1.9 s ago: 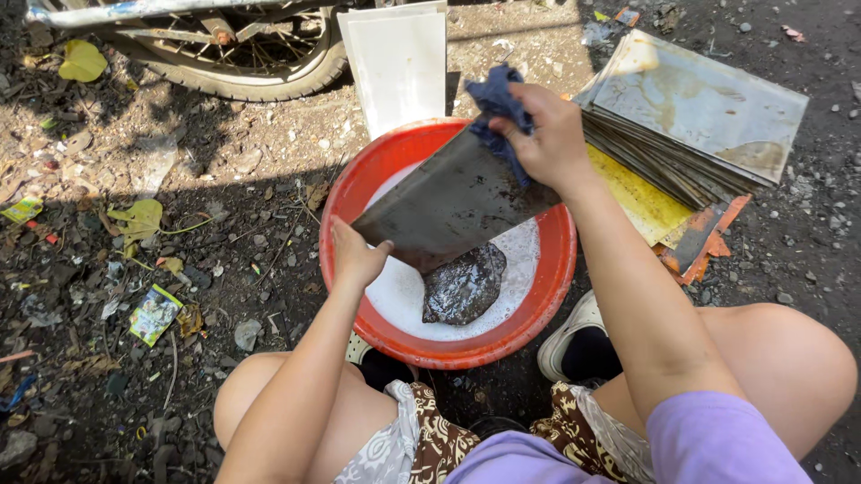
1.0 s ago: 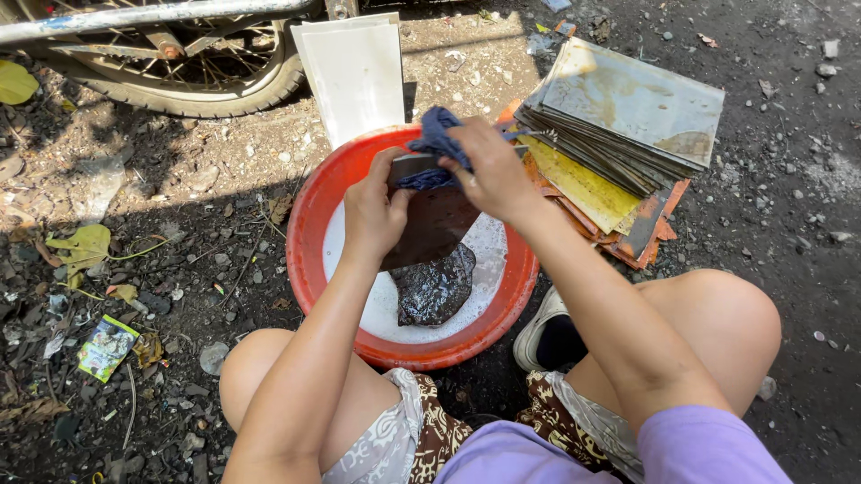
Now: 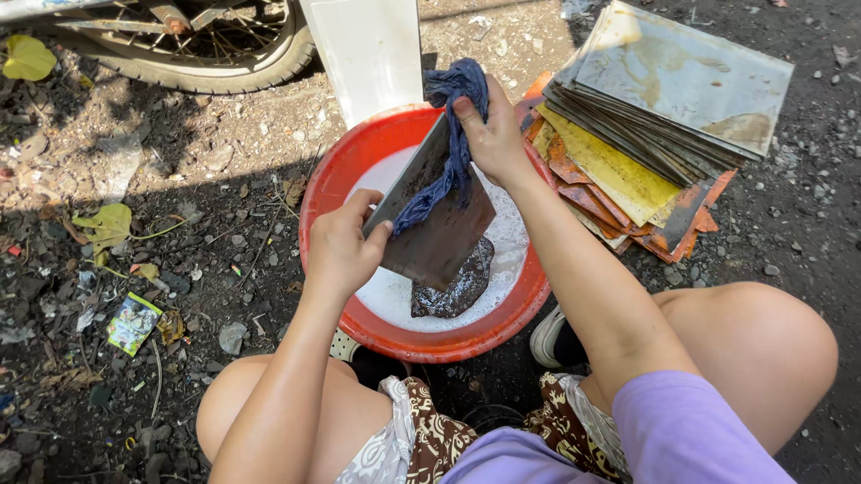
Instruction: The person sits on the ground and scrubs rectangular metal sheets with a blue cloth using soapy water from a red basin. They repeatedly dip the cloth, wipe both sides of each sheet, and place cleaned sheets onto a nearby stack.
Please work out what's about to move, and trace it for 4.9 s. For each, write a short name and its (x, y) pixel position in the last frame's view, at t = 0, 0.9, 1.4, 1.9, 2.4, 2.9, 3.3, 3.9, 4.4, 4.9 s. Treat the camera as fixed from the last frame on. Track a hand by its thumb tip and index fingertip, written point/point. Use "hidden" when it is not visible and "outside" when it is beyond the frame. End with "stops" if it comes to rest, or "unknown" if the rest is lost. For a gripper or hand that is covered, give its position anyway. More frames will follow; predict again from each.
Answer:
grey rectangular metal sheet: (433, 208) (391, 202) (387, 201) (388, 225) (386, 215) (391, 213) (390, 219) (386, 208) stops
blue cloth: (452, 121) (486, 246) (475, 154) (342, 169) (371, 169) (365, 130) (359, 170) (424, 124) (402, 196) (388, 192)
left hand: (388, 222)/(378, 198) (343, 227)/(341, 201) (339, 208)/(339, 176) (331, 202)/(324, 162) (337, 226)/(328, 181) (342, 224)/(330, 177) (337, 226)/(321, 177) (347, 222)/(340, 159) (351, 216)/(342, 162) (346, 218)/(335, 170)
right hand: (458, 99)/(462, 81) (499, 263)/(490, 251) (487, 149)/(483, 141) (365, 134)/(348, 89) (374, 196)/(384, 159) (368, 141)/(382, 119) (362, 182)/(373, 155) (436, 111)/(437, 101) (415, 175)/(421, 169) (393, 200)/(402, 179)

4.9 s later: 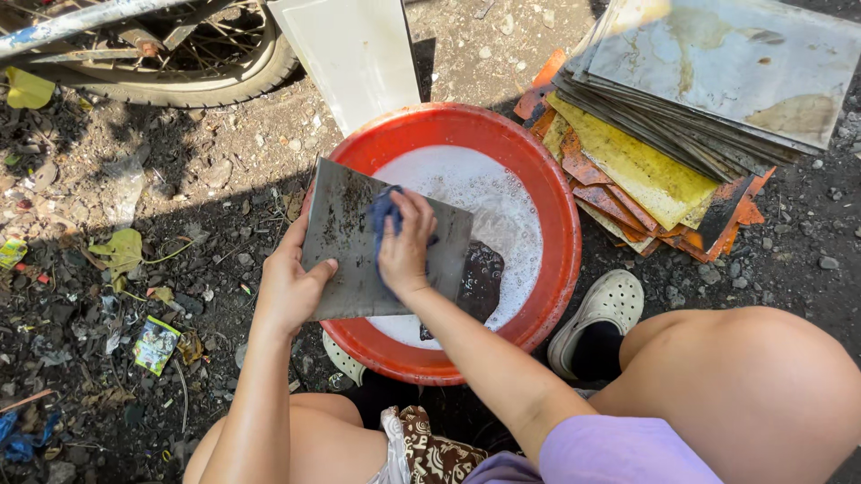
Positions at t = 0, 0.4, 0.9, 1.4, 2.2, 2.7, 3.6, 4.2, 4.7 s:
blue cloth: (387, 215) (391, 233) (433, 234) (463, 211) (458, 262) (452, 258) (439, 233) (441, 261) (364, 281)
left hand: (336, 262)/(321, 208) (332, 260)/(315, 211) (341, 264)/(325, 213) (342, 277)/(313, 222) (338, 275)/(316, 226) (332, 282)/(306, 234) (341, 282)/(321, 233) (334, 271)/(319, 228) (338, 273)/(319, 226)
right hand: (394, 223)/(401, 200) (392, 240)/(402, 215) (433, 232)/(445, 214) (458, 205)/(472, 192) (458, 275)/(467, 253) (453, 266)/(461, 248) (434, 241)/(455, 220) (441, 284)/(452, 257) (370, 297)/(371, 269)

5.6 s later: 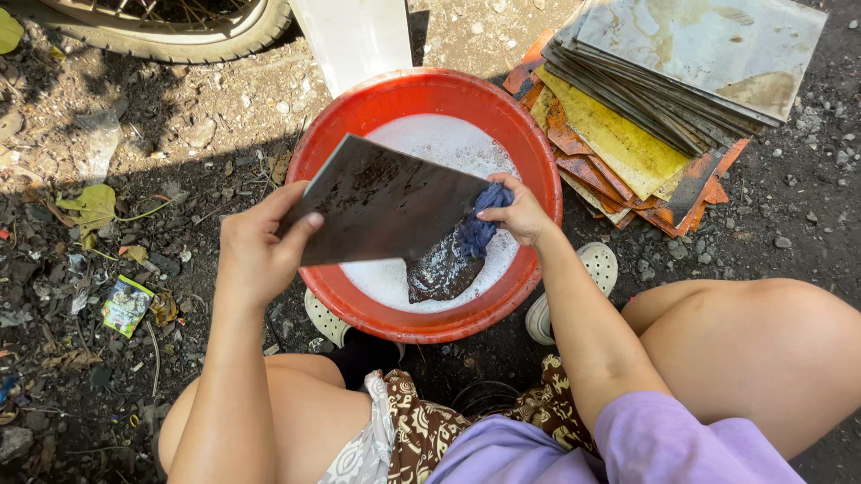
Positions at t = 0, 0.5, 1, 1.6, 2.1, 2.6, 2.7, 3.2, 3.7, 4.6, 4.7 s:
grey rectangular metal sheet: (383, 204) (387, 223) (355, 240) (363, 215) (364, 214) (358, 222) (359, 221) (363, 206) (366, 202) (371, 227) (365, 227)
blue cloth: (484, 218) (492, 242) (498, 214) (369, 195) (334, 188) (476, 175) (481, 186) (443, 161) (428, 195) (332, 229) (362, 238)
left hand: (313, 218)/(308, 186) (270, 205)/(224, 177) (296, 242)/(275, 175) (325, 242)/(299, 176) (320, 237)/(294, 180) (314, 238)/(293, 193) (313, 233)/(296, 192) (297, 186)/(310, 172) (309, 177)/(310, 156) (288, 212)/(294, 194) (286, 219)/(292, 200)
right hand: (483, 213)/(486, 180) (498, 252)/(490, 219) (500, 219)/(515, 180) (369, 216)/(378, 186) (337, 210)/(344, 186) (483, 194)/(475, 171) (492, 211)/(478, 188) (462, 157)/(450, 130) (420, 195)/(433, 172) (339, 253)/(345, 222) (370, 258)/(373, 228)

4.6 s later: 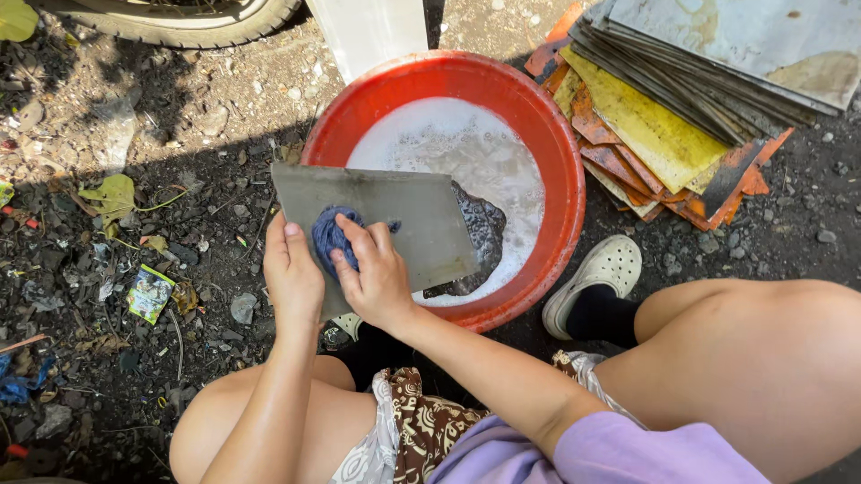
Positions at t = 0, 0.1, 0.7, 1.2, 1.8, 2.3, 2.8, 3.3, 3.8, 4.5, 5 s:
grey rectangular metal sheet: (374, 235) (369, 235) (367, 237) (378, 236) (372, 235) (377, 224) (382, 221) (383, 224) (386, 217) (373, 227) (386, 206)
blue cloth: (335, 237) (366, 246) (440, 258) (451, 191) (445, 206) (358, 213) (320, 180) (363, 184) (358, 173) (425, 162) (500, 140)
left hand: (289, 222)/(295, 202) (287, 228)/(294, 208) (288, 223)/(294, 203) (308, 231)/(302, 206) (305, 222)/(297, 193) (299, 218)/(294, 199) (315, 224)/(296, 200) (332, 231)/(298, 199) (341, 234)/(308, 199) (332, 231)/(303, 201) (322, 235)/(292, 198)
right hand: (342, 262)/(348, 230) (374, 266)/(376, 235) (441, 263)/(447, 240) (453, 190)/(457, 178) (446, 206)/(452, 191) (365, 230)/(367, 204) (334, 207)/(330, 177) (374, 202)/(377, 176) (370, 190)/(373, 173) (423, 169)/(428, 147) (487, 143)/(500, 98)

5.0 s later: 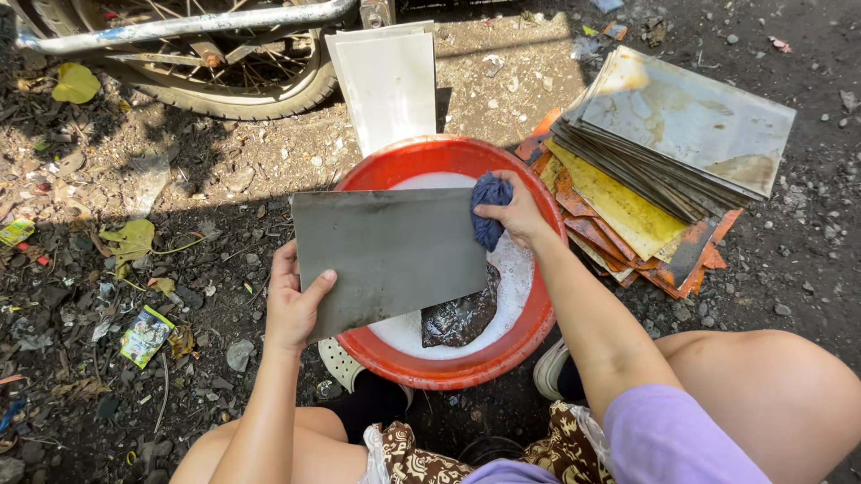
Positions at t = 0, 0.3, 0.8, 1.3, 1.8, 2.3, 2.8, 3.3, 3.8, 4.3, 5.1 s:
grey rectangular metal sheet: (390, 255) (421, 228) (450, 257) (451, 261) (432, 270) (434, 266) (400, 255) (375, 266) (370, 290) (384, 272) (389, 276)
blue cloth: (490, 208) (502, 148) (416, 223) (446, 205) (402, 227) (459, 166) (404, 213) (384, 234) (470, 235) (475, 249) (412, 237)
left hand: (334, 275)/(311, 241) (342, 279)/(313, 250) (423, 231)/(418, 209) (421, 233)/(422, 210) (405, 236)/(409, 215) (386, 258)/(388, 225) (372, 246)/(362, 210) (336, 254)/(324, 233) (324, 290)/(311, 271) (334, 249)/(315, 239) (352, 259)/(328, 226)
right hand: (479, 210)/(490, 175) (491, 167)/(499, 113) (447, 225)/(404, 198) (465, 220)/(439, 184) (429, 246)/(408, 207) (443, 182)/(456, 136) (398, 232)/(418, 209) (382, 249)/(392, 229) (474, 243)/(470, 226) (483, 243)/(480, 231) (390, 247)/(388, 222)

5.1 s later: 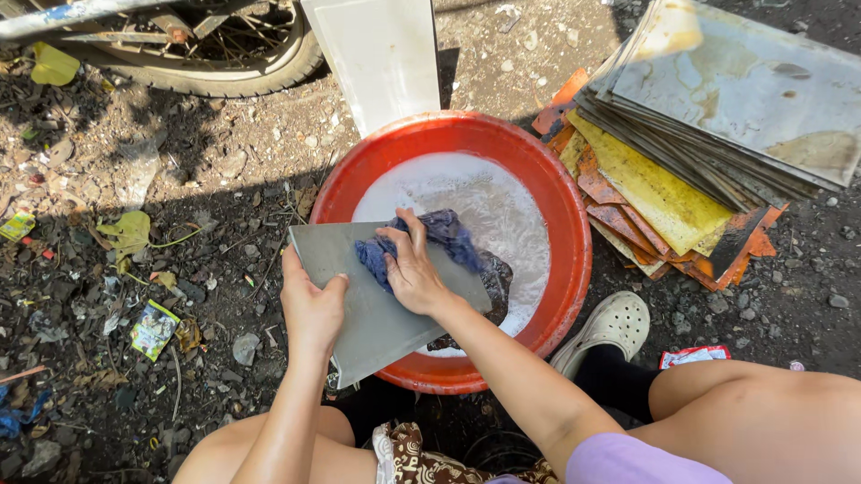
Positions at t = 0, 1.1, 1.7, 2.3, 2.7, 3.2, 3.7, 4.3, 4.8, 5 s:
grey rectangular metal sheet: (383, 296) (368, 291) (374, 297) (366, 292) (374, 289) (372, 290) (379, 285) (425, 289) (443, 319) (445, 291)
blue cloth: (410, 246) (484, 219) (510, 228) (500, 263) (433, 219) (445, 234) (440, 202) (525, 166) (384, 192) (402, 124)
left hand: (340, 279)/(312, 242) (321, 284)/(298, 248) (322, 285)/(298, 247) (318, 281)/(292, 245) (329, 272)/(304, 234) (329, 271)/(304, 229) (335, 272)/(314, 232) (337, 303)/(332, 277) (426, 257)/(406, 227) (420, 227)/(413, 210)
right hand: (387, 256)/(382, 231) (492, 202)/(496, 190) (506, 266)/(493, 252) (501, 274)/(496, 262) (435, 235)/(444, 194) (440, 241)/(453, 223) (440, 204)/(456, 190) (527, 135)/(527, 137) (369, 221)/(391, 173) (378, 148)/(406, 95)

